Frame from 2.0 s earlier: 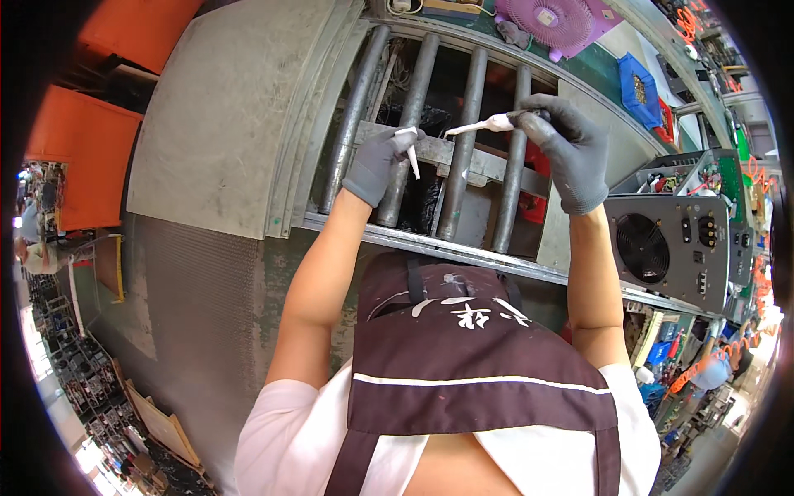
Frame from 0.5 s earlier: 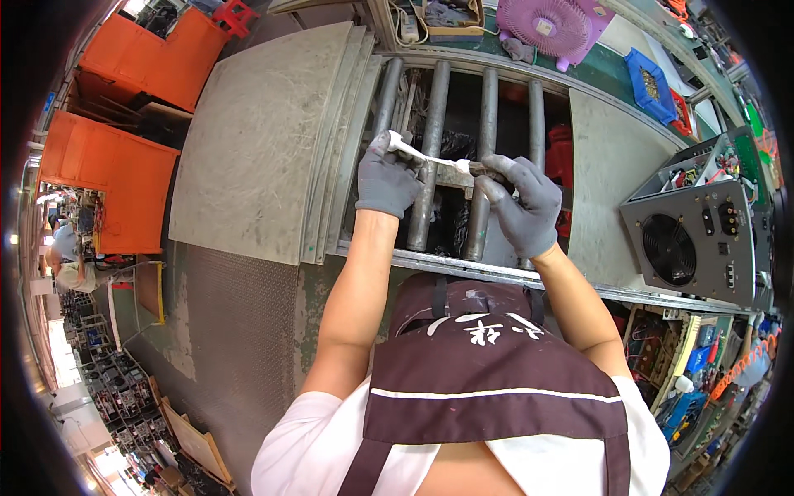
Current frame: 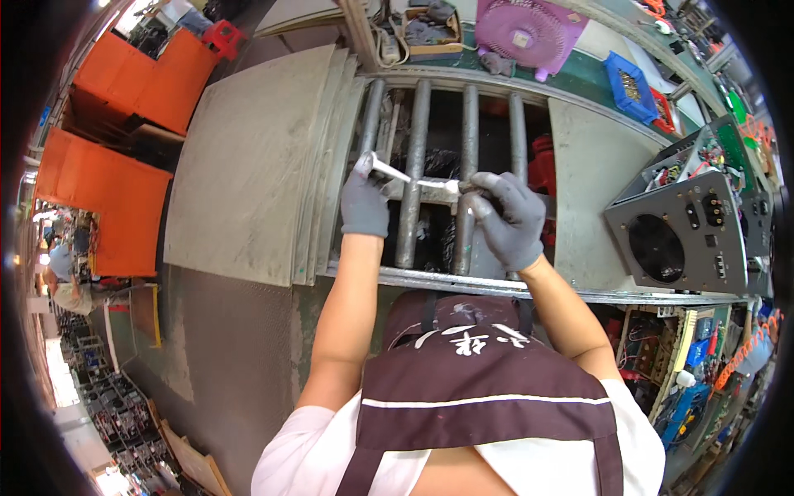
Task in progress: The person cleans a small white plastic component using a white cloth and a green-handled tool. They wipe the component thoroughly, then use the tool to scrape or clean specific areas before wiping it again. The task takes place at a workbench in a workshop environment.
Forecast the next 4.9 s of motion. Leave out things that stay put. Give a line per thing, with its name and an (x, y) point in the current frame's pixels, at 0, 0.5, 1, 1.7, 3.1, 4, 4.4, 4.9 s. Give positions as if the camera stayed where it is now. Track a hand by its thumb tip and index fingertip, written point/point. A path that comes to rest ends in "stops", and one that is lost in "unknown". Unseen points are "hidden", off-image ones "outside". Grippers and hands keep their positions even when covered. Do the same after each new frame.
white plastic nozzle: (382, 167) (394, 174) (389, 171) (410, 76) (430, 198) (444, 195) (450, 189) (421, 183)
small screwdriver: (453, 186) (446, 196) (450, 195) (440, 190) (454, 181) hidden hidden (444, 152)
grey glove rag with green cuff: hidden hidden hidden hidden (438, 172) (437, 166) (441, 157) (428, 149)
left hand: (363, 156)/(374, 152) (388, 167)/(387, 156) (402, 176)/(395, 160) (412, 84)/(411, 72) (434, 211)/(437, 192) (444, 204)/(444, 185) (451, 198)/(450, 175) (422, 189)/(436, 179)
right hand: (472, 199)/(475, 182) (465, 195)/(463, 184) (466, 191)/(467, 180) (446, 194)/(448, 185) (448, 180)/(450, 174) (445, 164)/(447, 164) (449, 154)/(455, 157) (443, 137)/(441, 133)

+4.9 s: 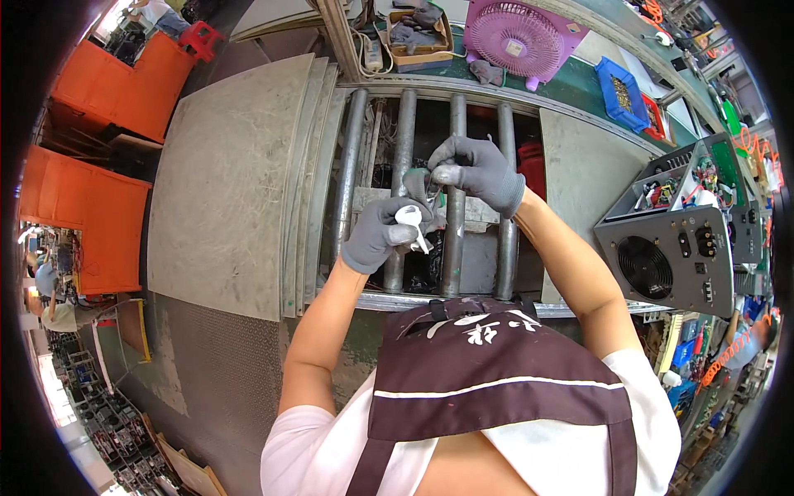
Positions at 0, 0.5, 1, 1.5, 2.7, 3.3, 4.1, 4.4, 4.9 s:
white plastic nozzle: (412, 223) (425, 220) (427, 224) (433, 232) (423, 223) (425, 224) (425, 223) (425, 223) (426, 203)
small screwdriver: (437, 190) (445, 168) (490, 205) (463, 237) (444, 216) (441, 216) (438, 220) (437, 210) (434, 193)
grey glove rag with green cuff: (419, 186) (421, 187) (411, 188) (420, 194) (410, 192) (417, 189) (415, 190) (416, 190) (411, 168)
left hand: (414, 234)/(428, 216) (436, 242)/(434, 213) (444, 239)/(437, 205) (450, 246)/(442, 210) (445, 235)/(428, 206) (445, 236)/(431, 203) (448, 236)/(436, 206) (442, 234)/(432, 199) (439, 222)/(432, 195)
right hand: (436, 176)/(433, 166) (449, 145)/(450, 147) (514, 200)/(506, 176) (472, 255)/(473, 228) (447, 222)/(449, 205) (441, 226)/(440, 207) (439, 223)/(443, 208) (436, 227)/(439, 211) (437, 177)/(434, 163)

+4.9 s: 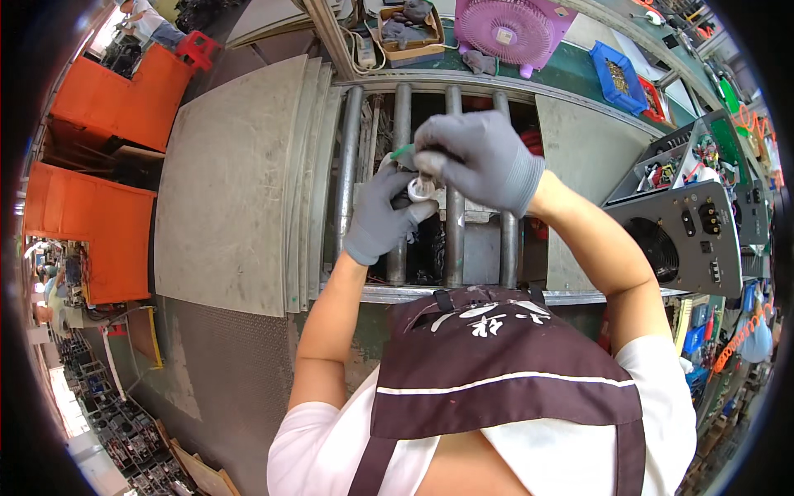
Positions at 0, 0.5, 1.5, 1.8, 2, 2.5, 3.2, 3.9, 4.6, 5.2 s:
white plastic nozzle: (421, 190) (419, 181) (416, 198) (420, 180) (421, 185) (414, 197) (416, 185) (414, 192) (421, 172) (383, 150)
small screwdriver: (424, 177) (419, 171) (414, 147) (426, 128) (412, 140) (439, 118) (448, 125) (426, 160) (455, 173) (474, 176)
grey glove rag with green cuff: (403, 156) (400, 144) (434, 186) (433, 186) (433, 188) (427, 197) (433, 172) (425, 150) (418, 149) (402, 140)
left hand: (434, 208)/(426, 182) (431, 190)/(429, 169) (422, 158)/(440, 167) (425, 154)/(443, 162) (426, 155)/(444, 162) (414, 164)/(439, 175) (394, 170)/(414, 136) (396, 179)/(424, 141) (409, 168)/(433, 156) (353, 143)/(388, 127)
right hand: (426, 161)/(423, 148) (417, 155)/(412, 143) (412, 127)/(415, 128) (414, 97)/(420, 96) (411, 122)/(416, 117) (437, 81)/(436, 85) (475, 145)/(487, 132) (445, 190)/(449, 182) (454, 183)/(462, 174) (501, 186)/(508, 180)

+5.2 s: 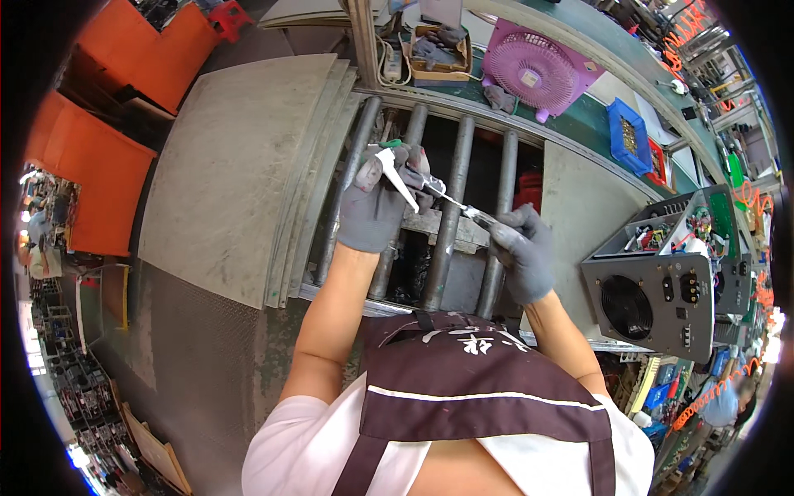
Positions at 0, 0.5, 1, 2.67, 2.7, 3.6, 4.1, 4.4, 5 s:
white plastic nozzle: (393, 174) (382, 169) (389, 166) (384, 155) (383, 155) (400, 162) stops
small screwdriver: (473, 213) (468, 235) (464, 229) (459, 217) (459, 217) (446, 206) (463, 207) stops
left hand: (367, 161)/(403, 152) (346, 161)/(394, 144) (356, 159)/(400, 145) (354, 140)/(393, 134) (354, 141)/(394, 136) (368, 146)/(400, 139) (379, 143)/(409, 147) stops
right hand: (497, 228)/(504, 223) (486, 266)/(493, 240) (483, 258)/(489, 236) (470, 237)/(471, 208) (469, 237)/(471, 209) (456, 225)/(460, 199) (469, 226)/(467, 198) (472, 225)/(473, 203) (479, 217)/(474, 201)

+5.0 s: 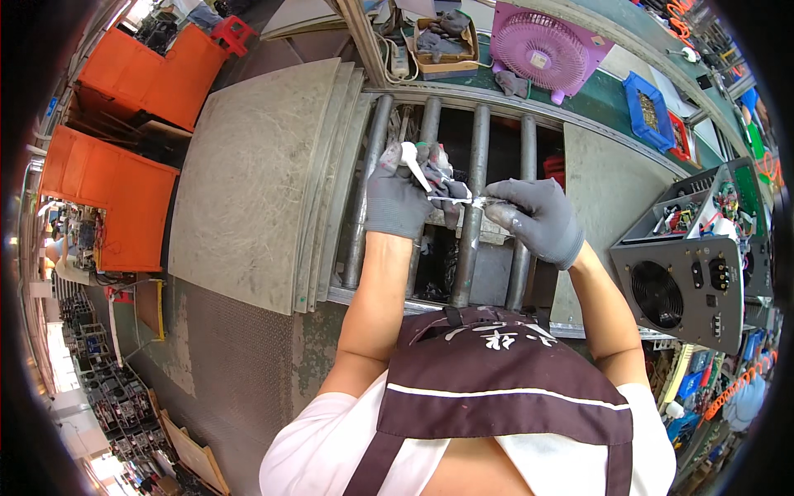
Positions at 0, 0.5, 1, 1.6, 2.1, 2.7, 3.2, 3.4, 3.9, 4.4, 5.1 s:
white plastic nozzle: (413, 162) (404, 164) (406, 165) (414, 164) (409, 162) (406, 163) (416, 165) (415, 170) (415, 170) (410, 169) (450, 189)
small screwdriver: (480, 201) (475, 202) (461, 205) (465, 201) (471, 211) (473, 209) (453, 188) (461, 196) (478, 200) (495, 199) (476, 186)
left hand: (386, 145)/(416, 146) (385, 152)/(419, 147) (378, 152)/(403, 150) (389, 147)/(418, 145) (384, 146)/(415, 148) (381, 149)/(411, 147) (389, 149)/(409, 150) (389, 153)/(409, 151) (391, 153)/(411, 157) (391, 152)/(410, 155) (462, 205)/(446, 171)
right hand: (494, 212)/(489, 195) (487, 217)/(484, 195) (474, 221)/(478, 202) (478, 211)/(462, 208) (484, 220)/(478, 200) (482, 227)/(483, 198) (465, 209)/(462, 180) (468, 212)/(466, 191) (488, 215)/(483, 194) (510, 210)/(499, 193) (491, 199)/(489, 169)

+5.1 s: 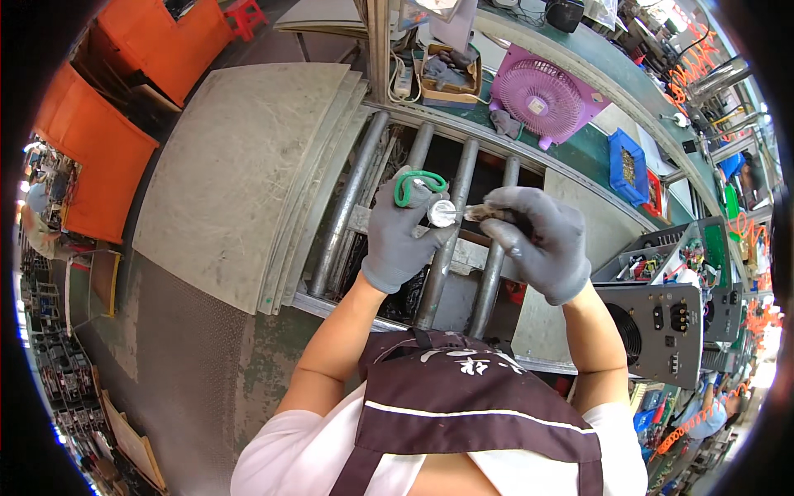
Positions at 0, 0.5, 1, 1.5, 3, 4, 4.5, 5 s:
white plastic nozzle: (443, 213) (435, 211) (452, 207) (443, 220) (450, 217) (468, 198) stops
small screwdriver: (479, 213) (445, 209) (467, 188) (473, 178) hidden (489, 169) (504, 169) (490, 175)
grey glove rag with green cuff: (421, 190) (420, 183) (446, 167) (435, 205) (438, 246) (441, 249) stops
left hand: (451, 230)/(443, 196) (448, 226)/(446, 193) (459, 219)/(446, 214) (464, 218)/(455, 220) (476, 200)/(467, 224) (478, 211)/(466, 241) (483, 217)/(470, 242) (479, 212)/(474, 231)
right hand: (490, 227)/(494, 200) (459, 223)/(452, 201) (478, 177)/(476, 167) (485, 155)/(477, 154) (487, 168)/(474, 189) (488, 152)/(483, 171) (496, 143)/(490, 155) (486, 156)/(480, 172)

